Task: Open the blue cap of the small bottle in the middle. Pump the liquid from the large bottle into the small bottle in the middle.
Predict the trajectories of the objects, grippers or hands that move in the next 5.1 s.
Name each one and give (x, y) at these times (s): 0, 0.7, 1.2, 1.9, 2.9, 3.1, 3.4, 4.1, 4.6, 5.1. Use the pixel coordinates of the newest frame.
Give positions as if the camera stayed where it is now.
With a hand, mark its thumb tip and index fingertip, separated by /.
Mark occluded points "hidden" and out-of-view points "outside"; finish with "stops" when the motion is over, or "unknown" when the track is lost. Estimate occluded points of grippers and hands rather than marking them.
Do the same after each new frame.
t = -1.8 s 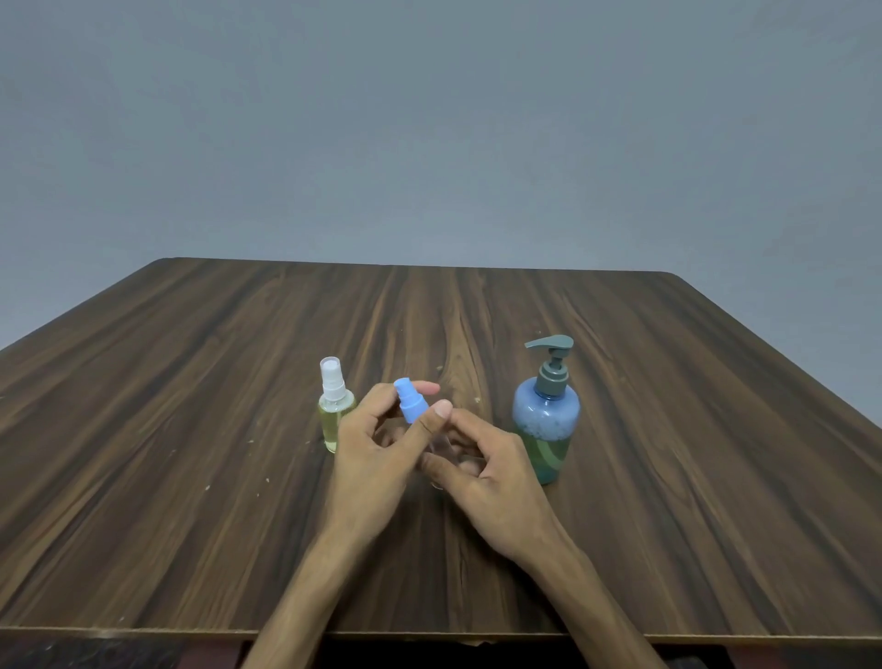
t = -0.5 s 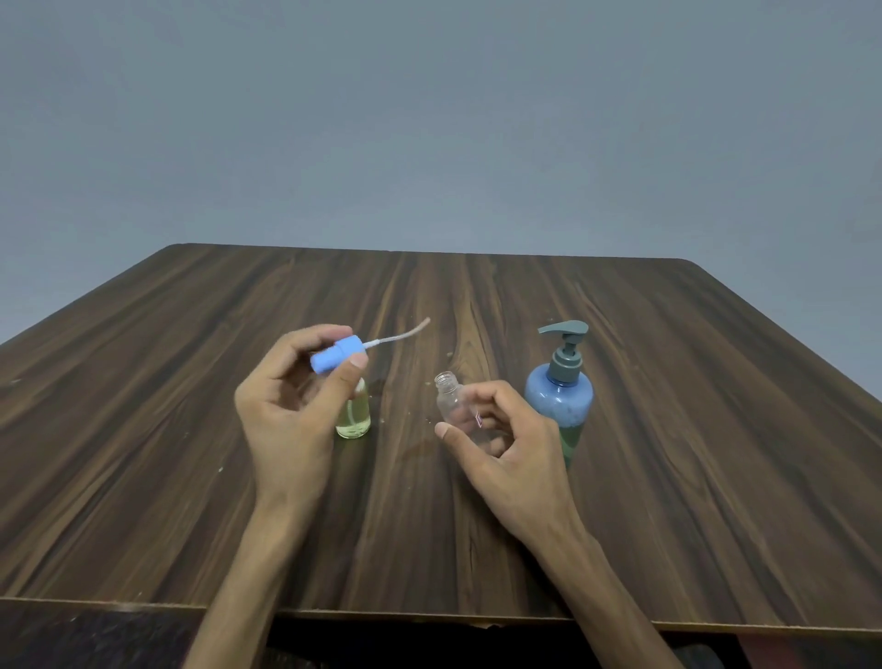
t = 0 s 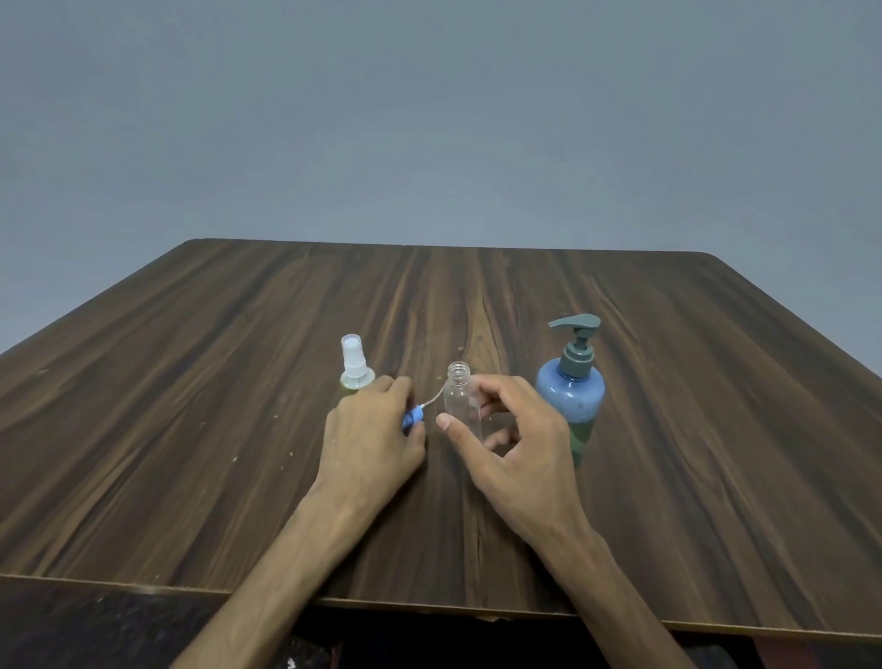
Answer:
small clear bottle: (462, 403) (459, 406) (476, 390) (520, 359) (522, 366) stops
left hand: (414, 420)/(399, 417) (433, 423)/(425, 383) (491, 392)/(469, 375) (542, 366)/(516, 343) (547, 367)/(520, 340) (548, 369)/(527, 338) (546, 366)/(536, 324) (547, 366)/(537, 331) stops
right hand: (449, 416)/(465, 386) (447, 416)/(461, 388) (557, 372)/(545, 359) (525, 308)/(500, 333) (516, 304)/(504, 334) (514, 305)/(508, 341) (512, 309)/(523, 345) (512, 297)/(513, 339) (515, 301)/(513, 341) (516, 308)/(521, 346)

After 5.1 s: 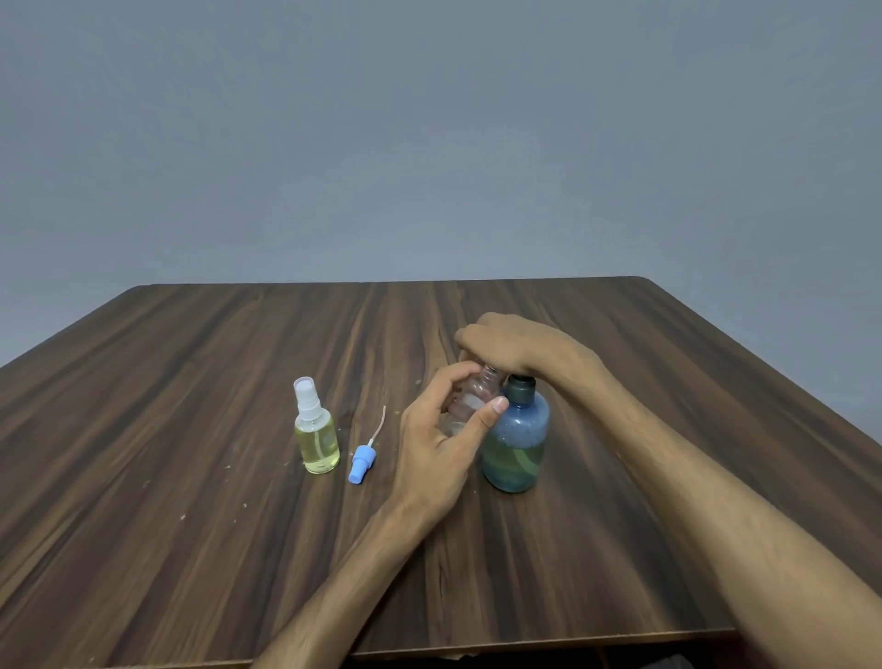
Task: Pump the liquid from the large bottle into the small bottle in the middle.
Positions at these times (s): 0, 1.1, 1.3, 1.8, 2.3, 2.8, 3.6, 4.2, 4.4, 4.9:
right hand: (462, 340)/(471, 376) (454, 335)/(460, 375) (457, 327)/(460, 368) (460, 320)/(458, 366) (461, 326)/(461, 369) (457, 335)/(465, 372) (458, 328)/(462, 366) (458, 333)/(462, 371) (461, 325)/(461, 365) (461, 322)/(459, 367)

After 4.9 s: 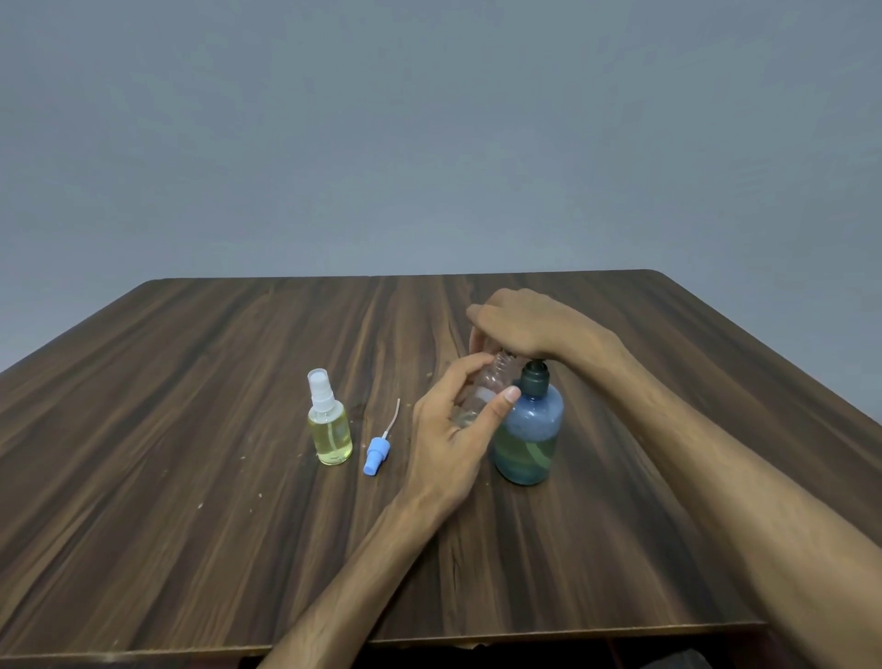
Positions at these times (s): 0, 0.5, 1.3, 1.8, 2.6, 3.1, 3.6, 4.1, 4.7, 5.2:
right hand: (475, 314)/(472, 360) (473, 329)/(476, 368) (473, 329)/(483, 366) (476, 332)/(484, 368) (479, 330)/(475, 367) (483, 325)/(478, 366) (487, 329)/(475, 366) stops

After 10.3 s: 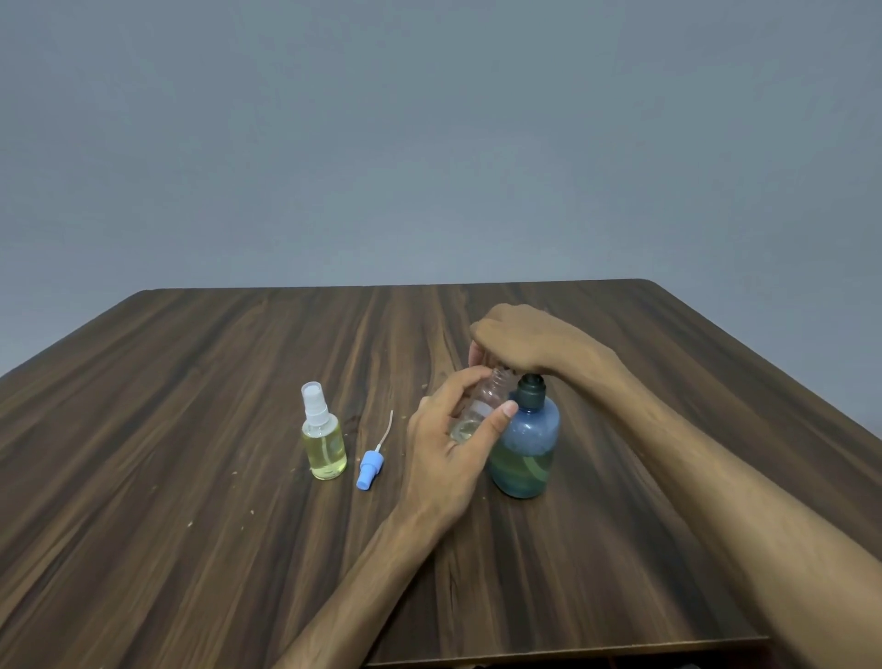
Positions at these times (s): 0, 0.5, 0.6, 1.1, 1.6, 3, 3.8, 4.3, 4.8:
right hand: (479, 338)/(476, 377) (471, 341)/(473, 377) (477, 335)/(471, 365) (472, 343)/(479, 374) (473, 340)/(478, 369) (473, 342)/(478, 373) (476, 340)/(472, 377) (475, 333)/(475, 361) (482, 333)/(491, 361)

